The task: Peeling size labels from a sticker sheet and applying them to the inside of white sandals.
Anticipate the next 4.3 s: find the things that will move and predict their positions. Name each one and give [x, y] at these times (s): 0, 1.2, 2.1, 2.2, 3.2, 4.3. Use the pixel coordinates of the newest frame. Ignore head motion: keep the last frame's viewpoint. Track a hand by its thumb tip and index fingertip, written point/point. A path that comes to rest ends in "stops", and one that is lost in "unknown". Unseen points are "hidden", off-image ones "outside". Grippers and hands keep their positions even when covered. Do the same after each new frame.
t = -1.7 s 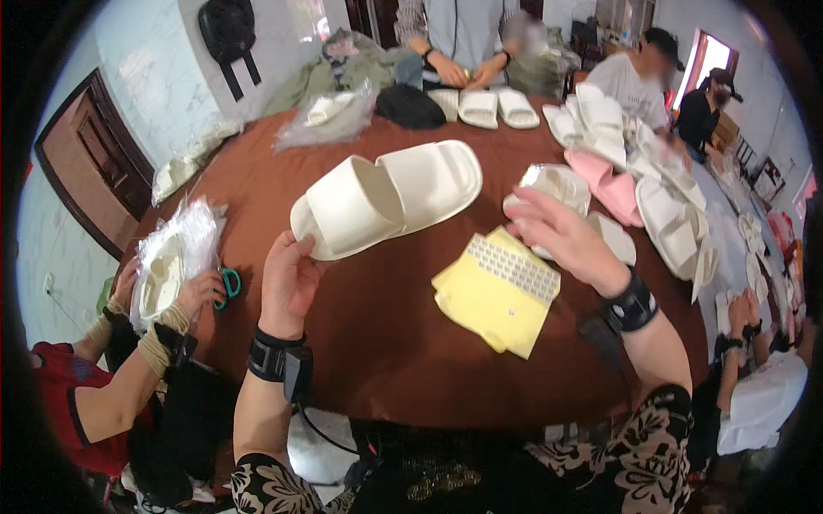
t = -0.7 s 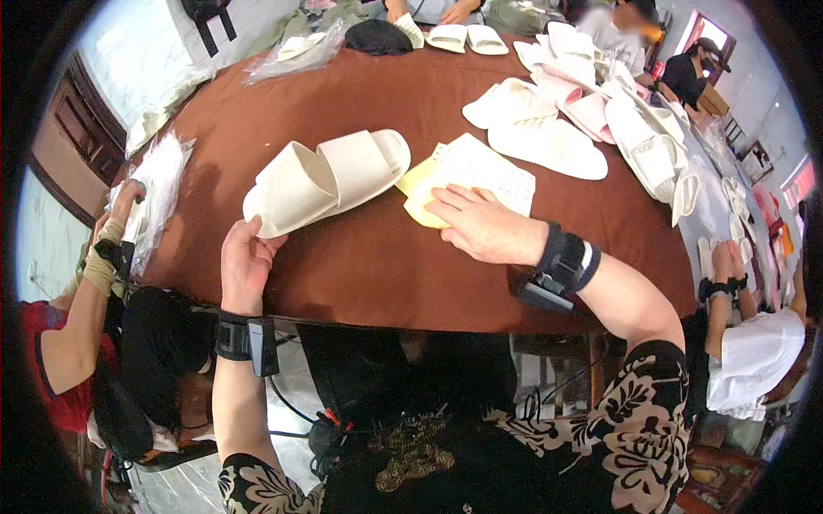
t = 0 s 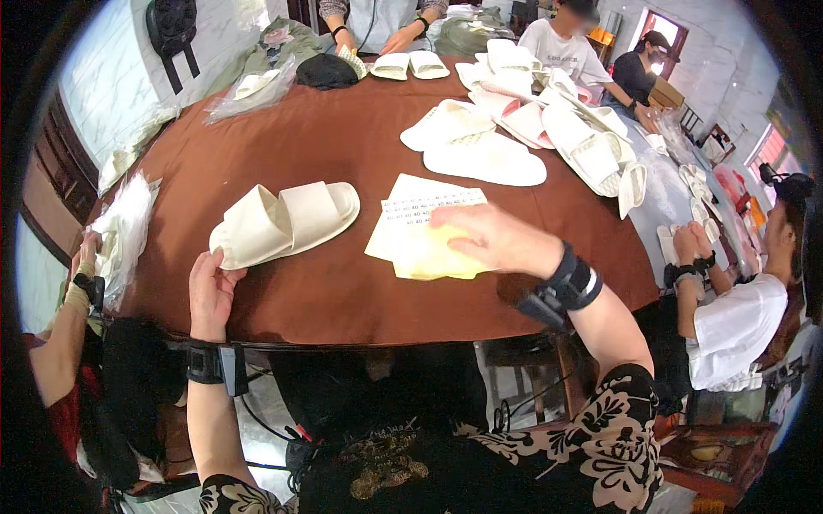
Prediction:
white slide sandal: [260, 227] [272, 221] [264, 222] [263, 222] [275, 208] [251, 228]
white slide sandal: [311, 213] [311, 213] [302, 212] [302, 212] [332, 210] [376, 177]
left hand: [217, 250]/[223, 248] [268, 197]/[258, 153] [259, 228]/[224, 210] [260, 227]/[223, 208] [281, 220]/[245, 178] [207, 240]/[182, 186]
right hand: [455, 246]/[437, 226] [514, 167]/[519, 156] [351, 193]/[349, 183] [343, 196]/[342, 186] [367, 202]/[370, 180] [440, 127]/[427, 127]

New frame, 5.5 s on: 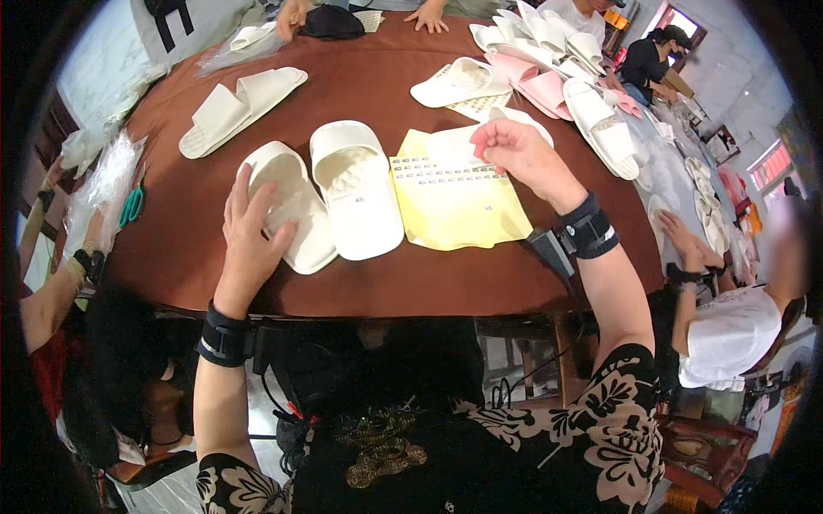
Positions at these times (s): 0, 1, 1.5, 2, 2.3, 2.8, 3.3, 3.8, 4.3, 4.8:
small size label: hidden hidden [480, 179] [458, 178] [315, 204] hidden hidden hidden hidden [309, 215]
right hand: [481, 154]/[471, 144] [459, 168]/[450, 159] [492, 202]/[487, 192] [464, 182]/[457, 173] [324, 201]/[313, 196] [309, 204]/[300, 201] [318, 198]/[306, 189] [309, 205]/[305, 195] [306, 210]/[304, 193] [315, 205]/[301, 195]

